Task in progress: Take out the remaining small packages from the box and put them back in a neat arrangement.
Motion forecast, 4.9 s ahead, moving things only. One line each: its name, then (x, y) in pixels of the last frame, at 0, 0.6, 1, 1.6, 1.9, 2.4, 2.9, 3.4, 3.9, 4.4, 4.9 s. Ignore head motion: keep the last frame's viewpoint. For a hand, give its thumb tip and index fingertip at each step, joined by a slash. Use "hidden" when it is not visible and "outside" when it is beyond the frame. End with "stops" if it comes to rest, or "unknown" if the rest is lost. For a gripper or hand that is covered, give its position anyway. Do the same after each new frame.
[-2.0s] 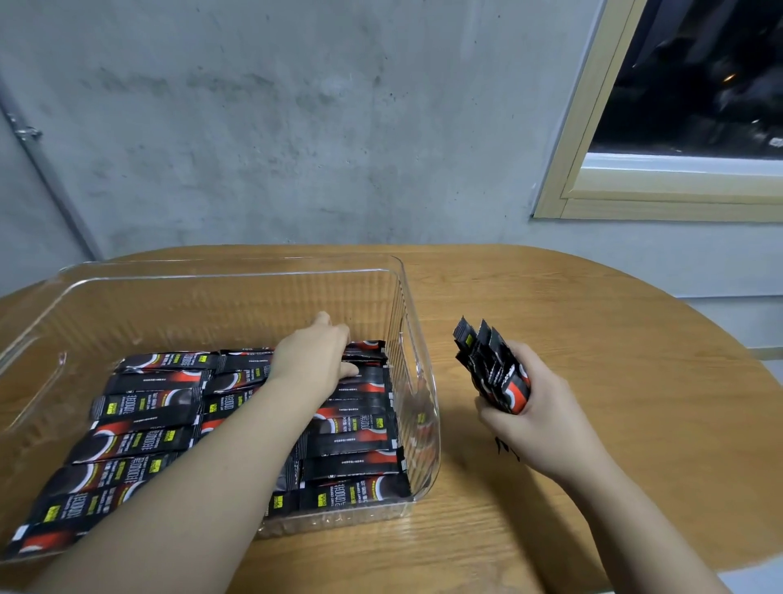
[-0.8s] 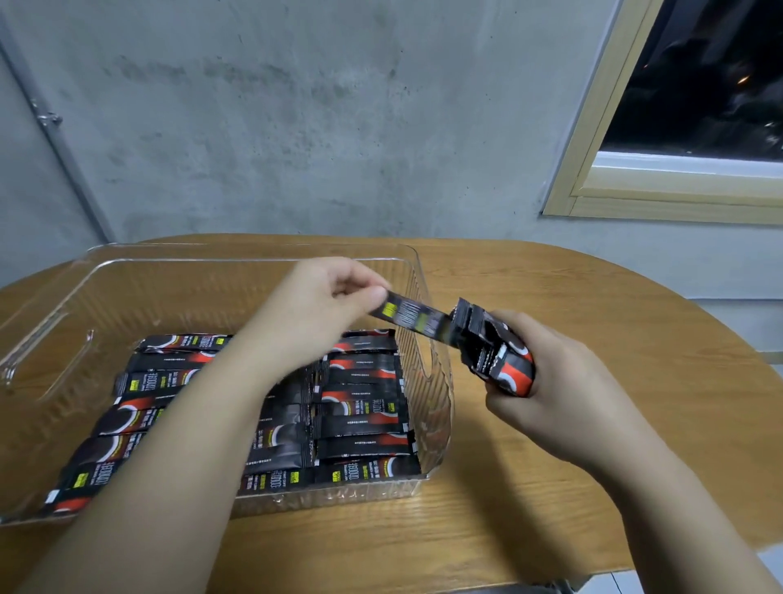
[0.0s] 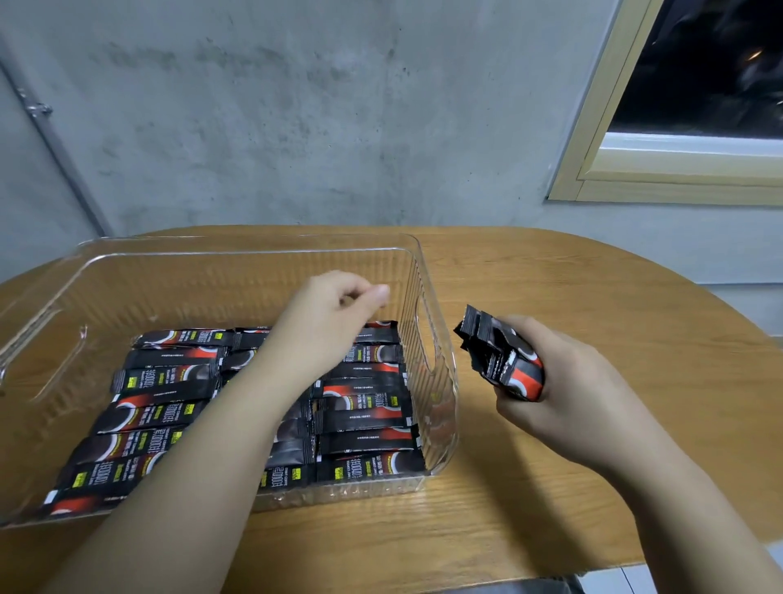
bundle of black and red coffee sachets: (508, 359) (509, 359) (524, 350) (527, 353) stops
black coffee sachet with yellow label: hidden (431, 305) (352, 335) (346, 347) (360, 356) (359, 351) (364, 361) (365, 362) (358, 337) (367, 376) (360, 384)
black coffee sachet with yellow label: hidden hidden (353, 362) (357, 373) (359, 378) (359, 376) (365, 381) (367, 383) (358, 365) (370, 392) (371, 393)
left hand: (391, 285)/(387, 304) (370, 281)/(378, 288) (299, 328)/(310, 339) (306, 330)/(313, 337) (318, 344)/(321, 347) (312, 346)/(320, 338) (331, 340)/(336, 348) (350, 349)/(349, 356) (312, 340)/(316, 347) (336, 356)/(338, 373) (328, 367)/(327, 378)
right hand: (502, 398)/(476, 327) (501, 394)/(474, 313) (517, 388)/(494, 314) (519, 390)/(497, 318) (519, 395)/(495, 324) stops

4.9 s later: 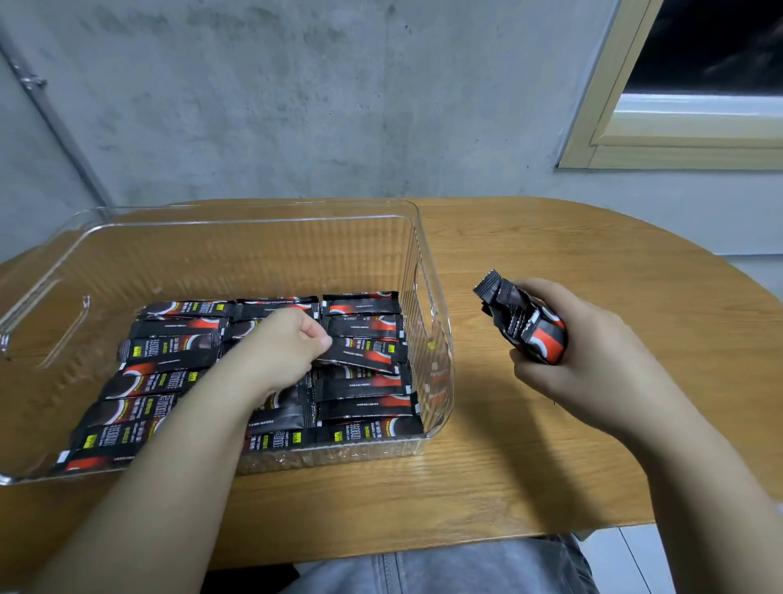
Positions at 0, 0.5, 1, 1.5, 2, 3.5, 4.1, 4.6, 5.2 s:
bundle of black and red coffee sachets: (527, 322) (528, 324) (527, 325) (521, 326) (521, 325) (519, 321) (521, 323) (489, 347) (463, 338)
black coffee sachet with yellow label: (360, 353) (367, 351) (371, 350) (374, 350) (371, 337) (370, 324) (371, 322) hidden hidden
black coffee sachet with yellow label: hidden hidden hidden hidden hidden hidden hidden (457, 314) (410, 307)
left hand: (327, 336)/(327, 346) (354, 370)/(353, 351) (369, 366)/(374, 340) (375, 362)/(388, 337) (366, 342)/(378, 322) (365, 331)/(382, 323) (365, 335)/(373, 330) (448, 299)/(459, 297) (388, 291)/(387, 295)
right hand: (518, 363)/(499, 291) (518, 365)/(500, 293) (519, 365)/(501, 293) (513, 366)/(491, 295) (512, 368)/(488, 294) (509, 365)/(487, 291) (511, 365)/(486, 290) (490, 384)/(441, 300) (458, 376)/(417, 304)

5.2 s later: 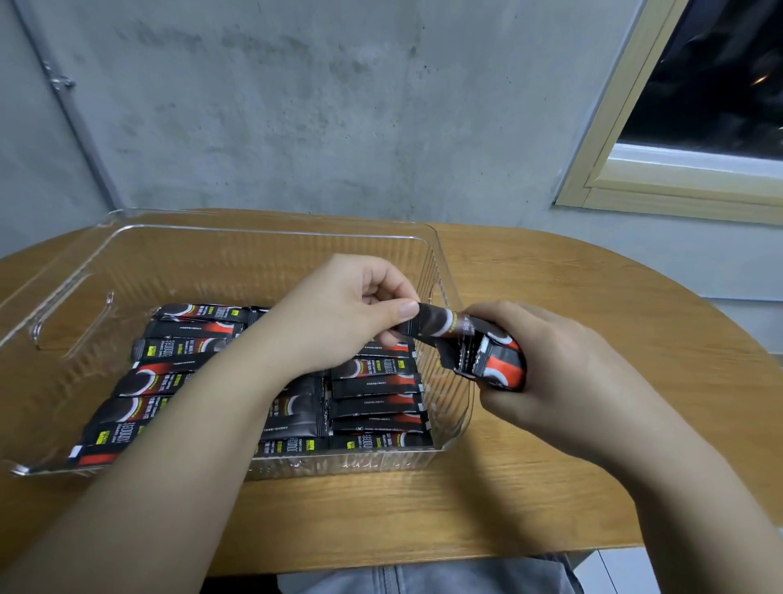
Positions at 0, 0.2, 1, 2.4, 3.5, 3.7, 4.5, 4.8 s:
bundle of black and red coffee sachets: (488, 354) (489, 357) (508, 352) (529, 349) stops
black coffee sachet with yellow label: (438, 322) (438, 320) (403, 294) (383, 404) (387, 420) (389, 421) (391, 424) hidden
black and red coffee sachet: hidden (427, 341) (402, 324) hidden (385, 403) (389, 404) (392, 409) (393, 411)
left hand: (416, 306)/(417, 310) (411, 297)/(413, 305) (348, 293)/(354, 305) (382, 413)/(372, 400) (382, 421)/(394, 406) (382, 420)/(392, 411) (384, 425)/(397, 413) (393, 408)/(405, 394)
right hand: (483, 389)/(445, 320) (481, 394)/(443, 313) (492, 381)/(467, 302) (512, 379)/(490, 314) (513, 381)/(493, 320) stops

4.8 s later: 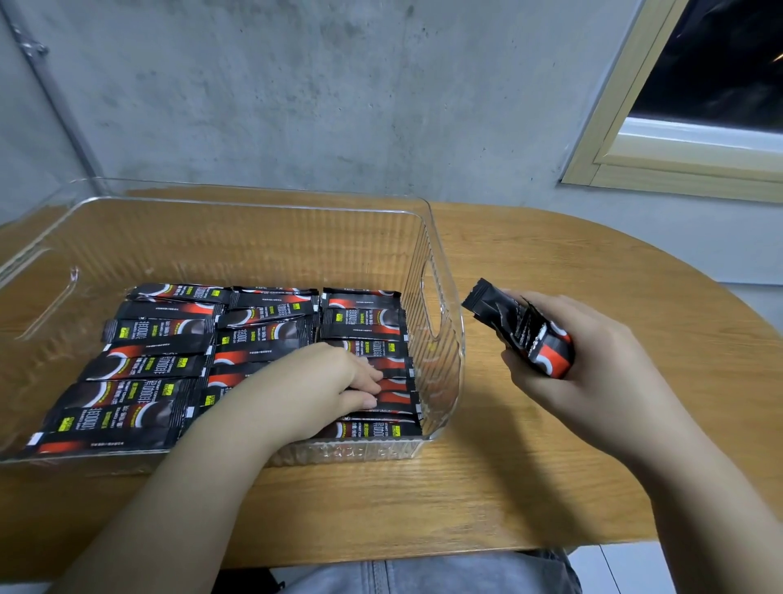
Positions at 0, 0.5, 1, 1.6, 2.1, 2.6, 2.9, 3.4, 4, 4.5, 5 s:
bundle of black and red coffee sachets: (531, 336) (514, 347) (518, 346) (541, 337) (540, 338) (527, 345) (502, 344) (537, 337) (522, 346) (534, 311) (540, 317)
black and red coffee sachet: hidden (476, 323) (408, 308) (366, 377) (373, 383) (366, 384) stops
black coffee sachet with yellow label: hidden hidden hidden (505, 321) (507, 322) (491, 334) (450, 337) (364, 422) (367, 428) stops
black and red coffee sachet: hidden hidden hidden hidden hidden hidden hidden hidden (482, 365) (363, 295) (368, 338)
left hand: (381, 393)/(394, 379) (421, 297)/(441, 296) (349, 292)/(363, 292) (343, 363)/(347, 355) (370, 382)/(383, 356) (400, 312)/(415, 317) (417, 315)/(426, 321) (333, 402)/(334, 403) (438, 342)/(439, 317) (351, 266)/(359, 253) (350, 318)/(349, 322)
right hand: (514, 365)/(491, 295) (506, 382)/(462, 305) (497, 375)/(465, 307) (519, 366)/(498, 301) (519, 369)/(497, 304) (495, 379)/(492, 324) (468, 385)/(477, 334) (501, 361)/(511, 317) (461, 375)/(488, 342) (470, 317)/(516, 309) (483, 325)/(530, 319)

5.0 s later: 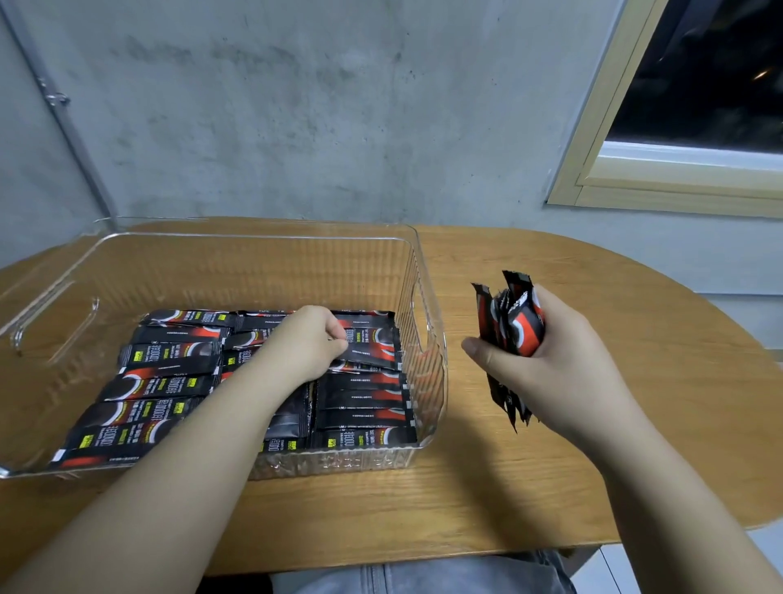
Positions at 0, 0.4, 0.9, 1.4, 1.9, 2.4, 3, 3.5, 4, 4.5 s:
bundle of black and red coffee sachets: (511, 331) (503, 330) (493, 335) (493, 322) (511, 327) (480, 343) (484, 360) (513, 334) (507, 336) (504, 331)
black and red coffee sachet: (485, 321) (477, 321) (467, 329) (365, 299) (359, 343) stops
black and red coffee sachet: hidden hidden hidden hidden hidden (468, 306) (390, 287) (356, 310) (361, 322) (367, 319)
left hand: (346, 337)/(346, 341) (357, 356)/(364, 335) (391, 319)/(403, 308) (352, 279)/(360, 268) (337, 325)/(343, 331) (444, 314)/(466, 287) (349, 269)/(348, 275) (324, 297)/(337, 311) (347, 318)/(323, 308) (366, 312)/(353, 308)
right hand: (462, 339)/(502, 333) (455, 342)/(495, 333) (441, 355)/(482, 343) (425, 339)/(464, 329) (448, 342)/(485, 334) (419, 376)/(486, 344) (440, 373)/(438, 352) (470, 338)/(473, 315) (465, 343)/(469, 320) (456, 335)/(470, 315)

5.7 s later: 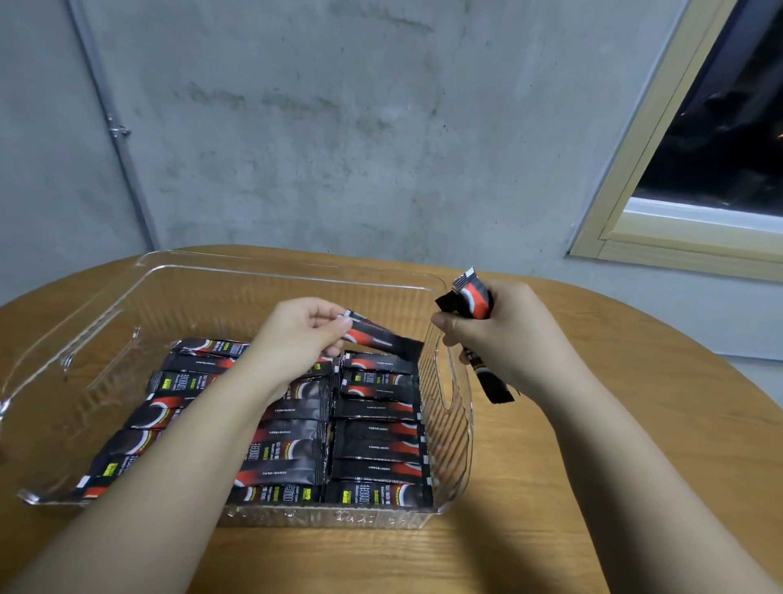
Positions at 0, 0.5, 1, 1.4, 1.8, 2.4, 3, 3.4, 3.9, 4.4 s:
bundle of black and red coffee sachets: (472, 312) (466, 317) (467, 317) (467, 316) (476, 319) (495, 319) (497, 331) (481, 345) (452, 385) (485, 372)
black and red coffee sachet: (382, 338) (381, 372) (370, 342) (383, 362) stops
black coffee sachet with yellow label: (475, 349) (471, 355) (470, 356) (471, 357) (473, 359) (375, 406) (383, 426) (384, 426) (382, 436) hidden
black and red coffee sachet: hidden hidden hidden hidden hidden (495, 320) (497, 332) (481, 347) (444, 382) (379, 436)
left hand: (349, 324)/(351, 321) (353, 345)/(355, 353) (334, 322)/(337, 338) (356, 336)/(343, 358) (398, 320)/(396, 325) (339, 385)/(342, 387) (358, 420)/(359, 395) (369, 412)/(380, 405) (424, 366)/(426, 373) (343, 416)/(347, 429)
right hand: (431, 314)/(444, 315) (432, 321)/(446, 326) (432, 322)/(446, 325) (433, 323)/(448, 327) (427, 325)/(460, 331) (436, 326)/(483, 337) (439, 339)/(480, 350) (426, 364)/(472, 363) (407, 410)/(447, 365) (443, 382)/(469, 350)

